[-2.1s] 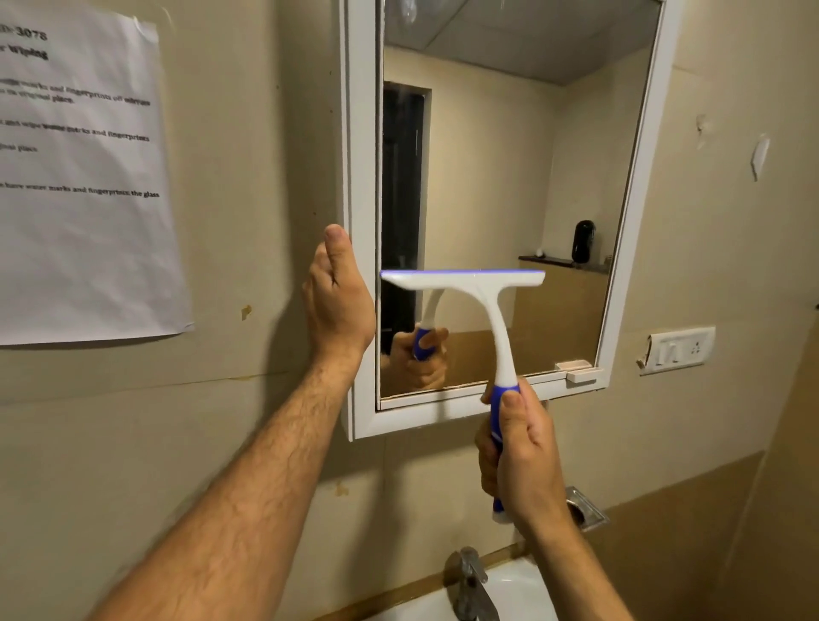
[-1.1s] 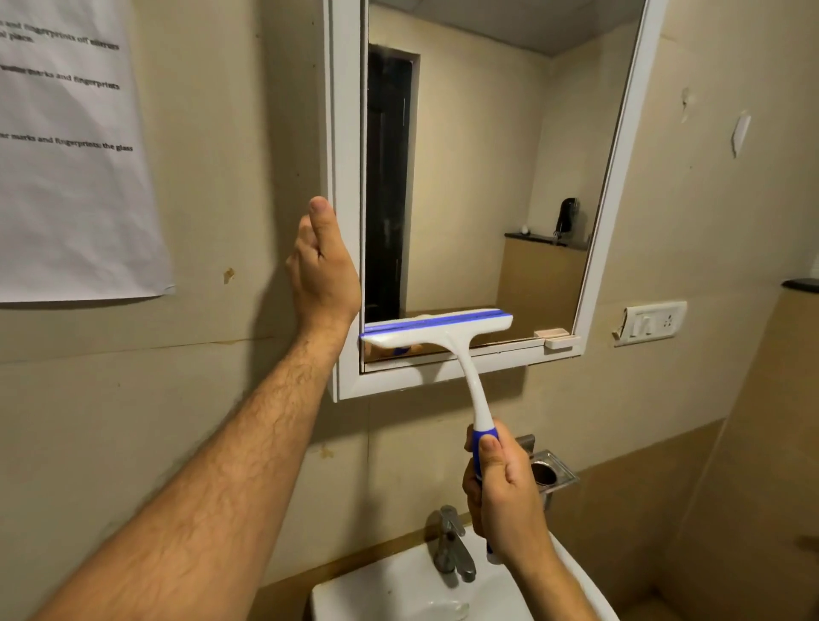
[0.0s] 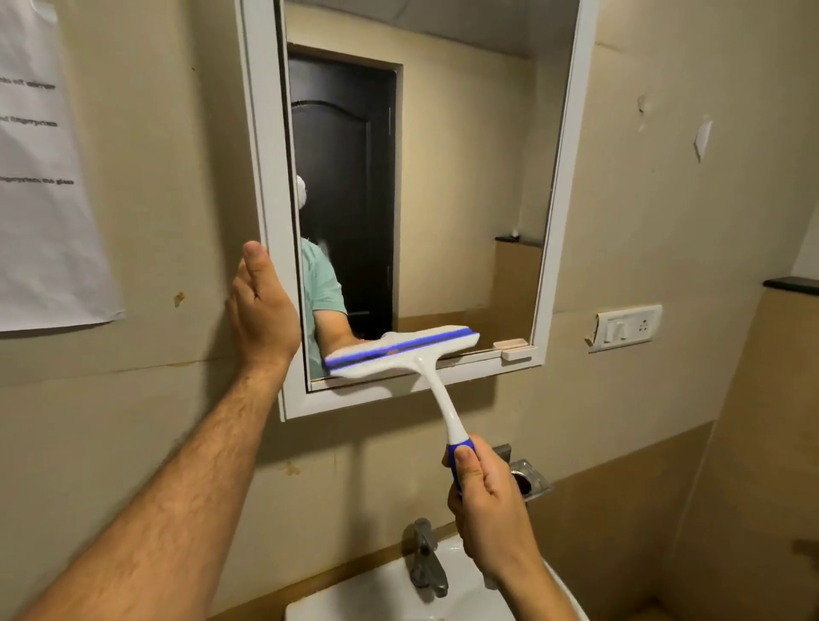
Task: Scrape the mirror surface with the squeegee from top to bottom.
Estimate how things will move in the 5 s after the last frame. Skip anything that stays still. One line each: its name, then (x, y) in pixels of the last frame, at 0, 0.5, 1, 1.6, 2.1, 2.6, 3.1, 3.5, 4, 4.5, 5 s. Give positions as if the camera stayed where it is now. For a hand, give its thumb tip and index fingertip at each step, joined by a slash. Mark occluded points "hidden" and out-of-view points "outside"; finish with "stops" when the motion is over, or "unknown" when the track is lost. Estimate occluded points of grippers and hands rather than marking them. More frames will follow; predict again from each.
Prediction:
white and blue squeegee: (445, 403) (457, 399) (482, 400) (498, 397) (425, 421) (422, 421) (425, 424) (434, 404) (513, 53) (537, 36) (546, 42)
left hand: (245, 248)/(258, 254) (245, 250)/(257, 253) (245, 251)/(255, 254) (244, 251)/(256, 254) (248, 252)/(258, 251) (247, 253)/(265, 250) (249, 249)/(267, 249) (247, 239)/(259, 239) outside outside outside
right hand: (455, 444)/(440, 468) (467, 436)/(451, 461) (492, 435)/(474, 466) (506, 428)/(482, 456) (432, 458)/(416, 490) (427, 462)/(412, 489) (432, 462)/(419, 494) (444, 439)/(428, 474) (517, 80)/(485, 111) (534, 66)/(509, 96) (545, 64)/(523, 86)

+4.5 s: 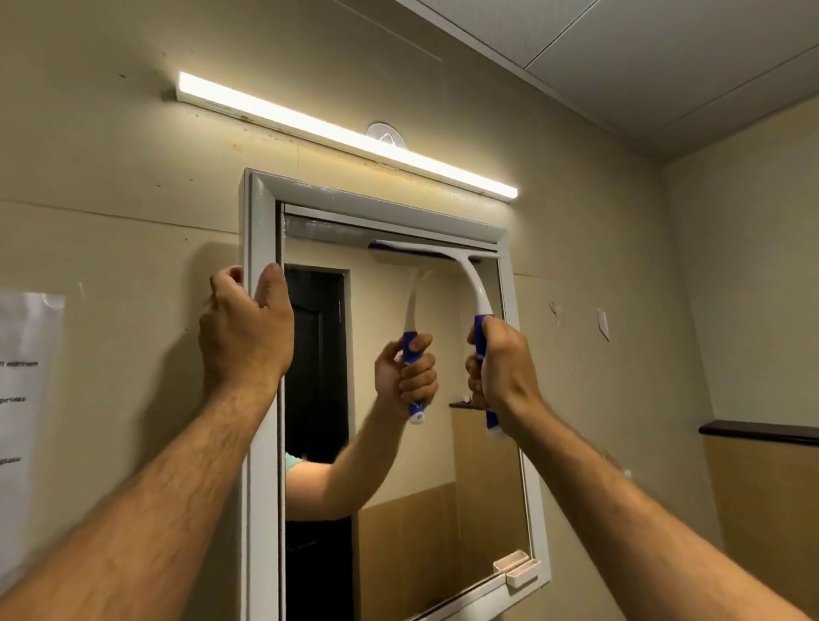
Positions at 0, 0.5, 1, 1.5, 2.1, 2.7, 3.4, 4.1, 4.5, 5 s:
white and blue squeegee: (482, 302) (488, 302) (496, 351) (509, 385) (516, 404) (473, 347) (512, 438) (522, 508) (521, 467) (526, 490)
left hand: (267, 264)/(232, 268) (273, 266)/(236, 267) (277, 271)/(232, 264) (277, 271)/(228, 267) (277, 324)/(238, 330) (264, 327)/(241, 331) (276, 334)/(235, 334) (277, 352)/(235, 357) (279, 365)/(241, 370) (278, 396)/(244, 404)
right hand: (485, 321)/(469, 341) (492, 317)/(477, 329) (500, 369)/(485, 392) (514, 407)/(499, 428) (521, 427)/(504, 449) (475, 364)/(461, 384) (514, 464)/(498, 481) (528, 551)/(515, 567) (525, 501)/(510, 513) (532, 529)/(514, 545)

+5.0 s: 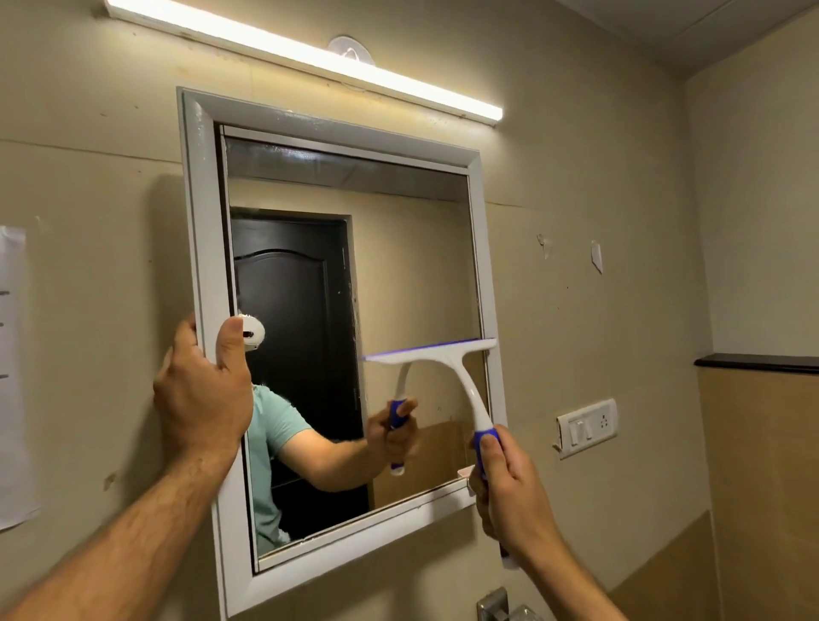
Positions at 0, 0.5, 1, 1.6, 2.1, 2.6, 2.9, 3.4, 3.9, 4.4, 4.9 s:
white and blue squeegee: (476, 403) (481, 445) (485, 486) (480, 499) (486, 517) (487, 523) (485, 496) (486, 516) (470, 532) (438, 546) (404, 583)
left hand: (228, 317)/(204, 328) (229, 326)/(207, 331) (233, 341)/(209, 348) (234, 362)/(214, 378) (233, 380)/(219, 388) (232, 384)/(219, 391) (236, 386)/(219, 392) (236, 390)/(222, 397) (236, 386)/(219, 387) stops
right hand: (478, 437)/(462, 451) (480, 478)/(465, 488) (489, 517)/(475, 533) (485, 534)/(471, 556) (494, 552)/(484, 586) (493, 558)/(492, 597) (492, 531)/(486, 568) (494, 550)/(483, 589) (476, 571)/(467, 613) (446, 588)/outside outside

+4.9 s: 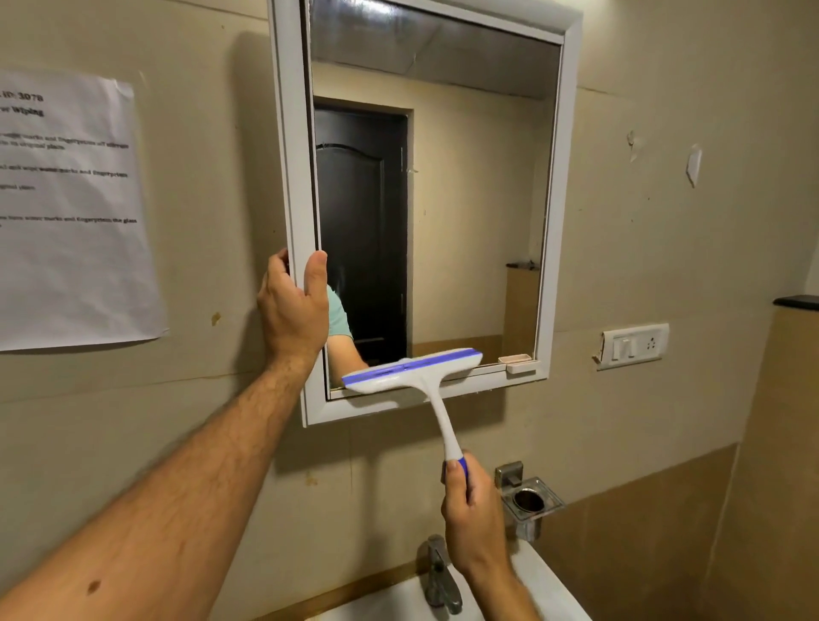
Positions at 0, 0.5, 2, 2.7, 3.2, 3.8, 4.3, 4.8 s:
white and blue squeegee: (445, 426) (440, 416) (448, 406) (474, 398) (497, 400) (510, 403) (517, 384) (517, 389)
left hand: (315, 252)/(299, 253) (314, 251)/(300, 251) (315, 253)/(299, 253) (318, 267)/(301, 268) (318, 286)/(303, 291) (324, 290)/(305, 294) stops
right hand: (448, 461)/(441, 484) (443, 451)/(438, 475) (451, 442)/(442, 463) (474, 429)/(463, 454) (496, 430)/(483, 452) (509, 430)/(497, 454) (517, 412)/(503, 431) (515, 417)/(501, 438)

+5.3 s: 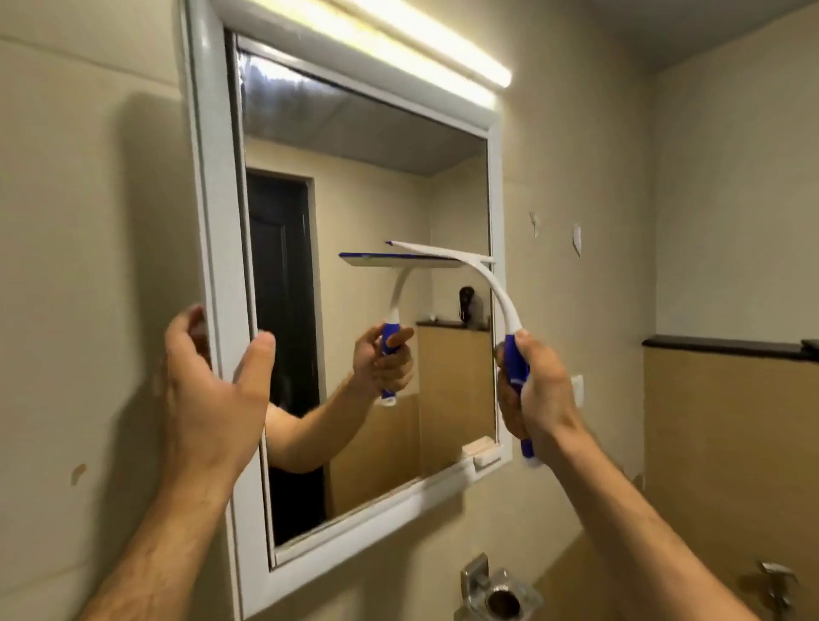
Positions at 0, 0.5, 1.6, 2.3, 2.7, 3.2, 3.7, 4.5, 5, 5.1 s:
white and blue squeegee: (508, 311) (434, 187) (382, 226) (391, 264) (391, 259) (399, 290) (401, 388) (410, 388) (402, 416) (401, 438)
left hand: (262, 335)/(203, 305) (243, 272)/(208, 259) (253, 266)/(206, 250) (180, 263)/(210, 271) (178, 264)/(198, 255) (183, 284)/(200, 275) (189, 351)/(186, 336) (186, 353)/(192, 344) (190, 352)/(195, 340) (191, 354)/(187, 340)
right hand: (518, 328)/(495, 362) (438, 198)/(411, 234) (378, 243)/(358, 277) (389, 288)/(372, 316) (388, 280)/(373, 312) (395, 312)/(378, 343) (398, 430)/(381, 453) (410, 429)/(392, 457) (404, 466)/(383, 461) (405, 493)/(391, 481)

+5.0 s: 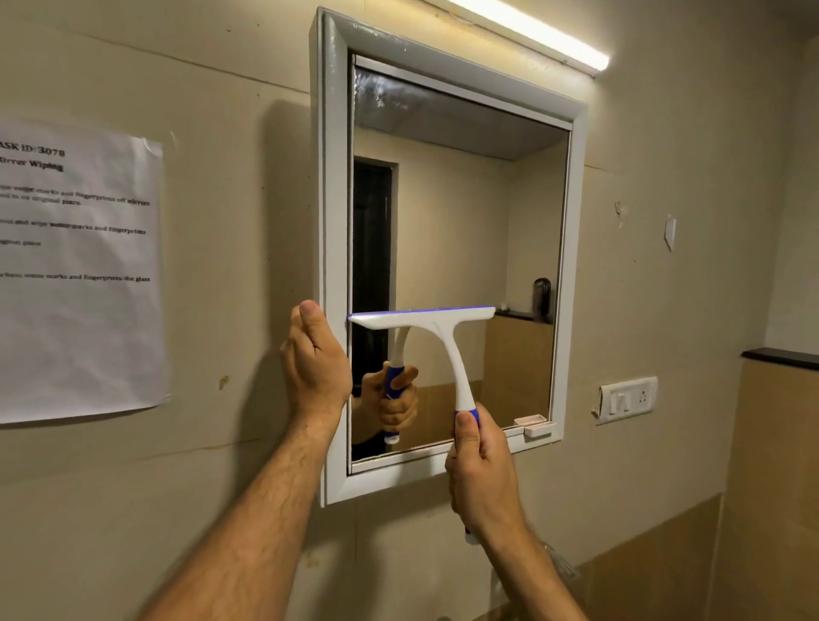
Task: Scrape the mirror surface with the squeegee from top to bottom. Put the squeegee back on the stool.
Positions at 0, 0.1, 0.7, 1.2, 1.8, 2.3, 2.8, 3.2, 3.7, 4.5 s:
white and blue squeegee: (461, 379) (458, 398) (464, 489) (514, 557) outside outside outside outside outside outside
left hand: (305, 306)/(305, 300) (305, 308)/(299, 299) (312, 371)/(299, 360) (280, 515)/(253, 480) outside unknown
right hand: (458, 417)/(441, 415) (457, 440)/(446, 434) (467, 531)/(459, 555) (519, 586)/outside outside outside outside outside outside outside

